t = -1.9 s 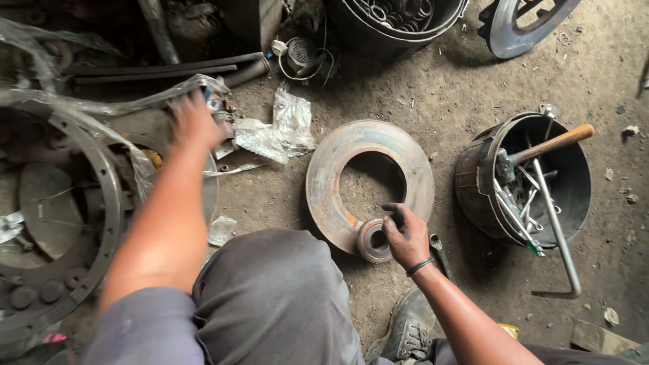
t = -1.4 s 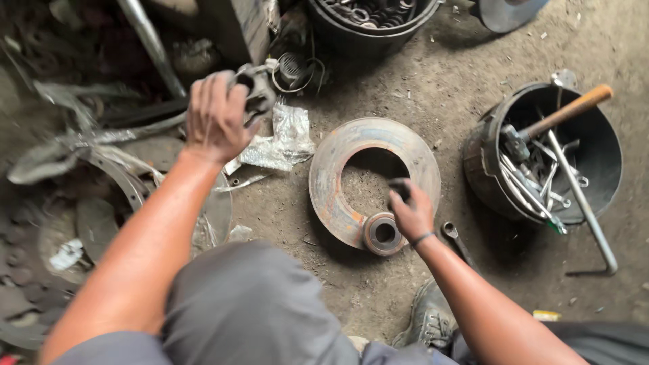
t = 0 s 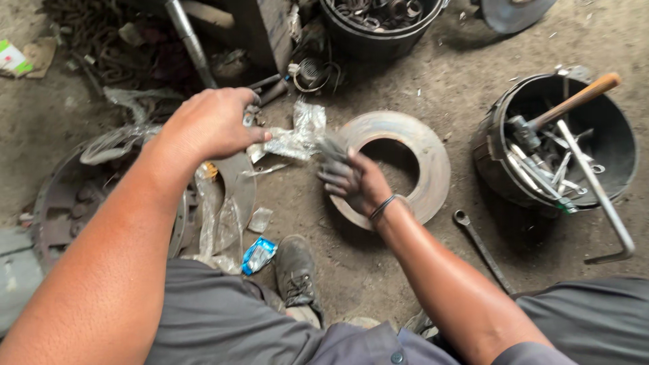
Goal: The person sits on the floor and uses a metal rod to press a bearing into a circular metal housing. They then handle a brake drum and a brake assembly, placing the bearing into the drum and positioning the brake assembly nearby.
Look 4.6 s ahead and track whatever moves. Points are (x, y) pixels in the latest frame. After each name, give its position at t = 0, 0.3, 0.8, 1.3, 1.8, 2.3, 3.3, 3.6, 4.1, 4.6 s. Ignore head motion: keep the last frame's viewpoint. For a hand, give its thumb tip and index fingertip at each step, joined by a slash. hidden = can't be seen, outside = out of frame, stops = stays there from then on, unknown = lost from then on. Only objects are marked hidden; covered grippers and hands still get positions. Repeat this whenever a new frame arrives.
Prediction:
large round metal clutch housing: (86, 208) (86, 208) (92, 230) (111, 231) (113, 222) (103, 217) (96, 244) (151, 227) (186, 237) (199, 174)
small round steel bearing: (383, 220) (383, 220) (383, 220) (383, 220) (373, 216) (309, 140) (225, 127) stops
left hand: (267, 137)/(248, 104) (141, 96)/(110, 61) (178, 240)/(154, 237) (225, 245)/(207, 240) (228, 238)/(199, 230) (206, 250)/(164, 238) (175, 227)/(183, 224) (193, 212)/(185, 212) (130, 279)/(111, 287) (121, 185)/(104, 180)
right hand: (350, 152)/(337, 153) (327, 170)/(328, 171) (368, 194)/(369, 193) (422, 177)/(427, 175) (361, 236)/(379, 194) (320, 131)/(325, 129) (361, 180)/(362, 175) (359, 189)/(353, 179) (380, 191)/(386, 184) (388, 185)/(395, 177)

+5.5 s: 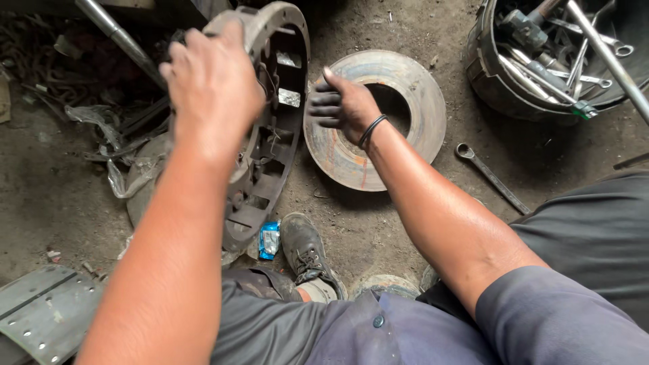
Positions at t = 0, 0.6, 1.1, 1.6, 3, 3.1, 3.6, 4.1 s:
large round metal clutch housing: (253, 127) (229, 169) (312, 104) (362, 29) (316, 129) (324, 127) (354, 112) (359, 101)
left hand: (234, 67)/(227, 36) (187, 149)/(176, 77) (285, 47)/outside outside (246, 150)/(230, 133) (252, 155)/(239, 140) (273, 129)/(267, 120) (299, 100)/(278, 76)
right hand: (327, 68)/(316, 87) (226, 56)/(215, 83) outside (437, 64)/(437, 66) (409, 127)/(421, 103) (415, 125)/(431, 102) (444, 109)/(457, 113) (450, 112)/(461, 106)

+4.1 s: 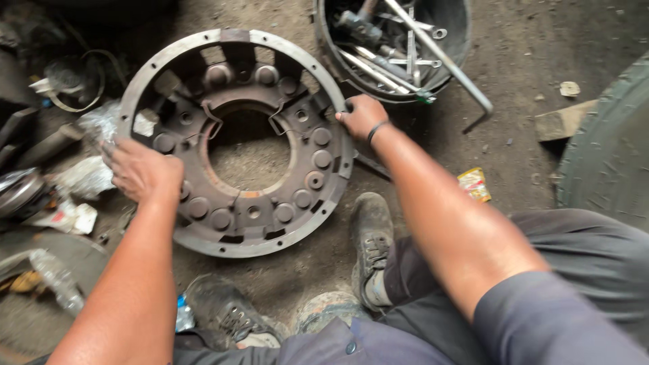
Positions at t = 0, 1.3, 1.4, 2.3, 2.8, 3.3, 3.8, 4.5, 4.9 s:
large round metal clutch housing: (238, 142) (245, 123) stops
left hand: (167, 159)/(124, 141) (332, 201)/(320, 165) (333, 200)/(321, 163) (337, 199)/(322, 166) (340, 200)/(324, 167) stops
right hand: (338, 116)/(347, 106) (384, 105)/(393, 102) (396, 113)/(403, 109) (421, 68)/(417, 59) (393, 107)/(392, 108) (392, 111)/(393, 107) (394, 105)/(394, 103) (395, 104)/(394, 101) (394, 101)/(395, 95)

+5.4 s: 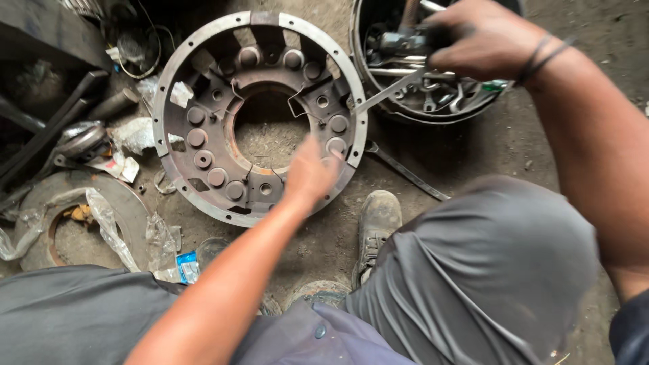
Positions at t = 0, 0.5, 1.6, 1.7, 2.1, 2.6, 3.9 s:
large round metal clutch housing: (261, 119) (261, 119) (261, 119) (261, 119) (281, 128) (278, 132) (277, 131)
thin flat metal tool: (390, 89) (308, 97) (228, 133) (231, 139) (230, 138) (229, 141) (210, 127)
left hand: (335, 155)/(320, 138) (275, 120)/(278, 112) (169, 120)/(164, 125) (182, 131)/(185, 141) (200, 145)/(200, 152) (202, 149)/(205, 156) (207, 149)/(214, 160)
right hand: (440, 62)/(430, 49) (339, 72)/(327, 67) (242, 142)/(240, 141) (246, 146)/(244, 144) (225, 141)/(225, 136) (225, 131)/(231, 128) (212, 125)/(204, 115)

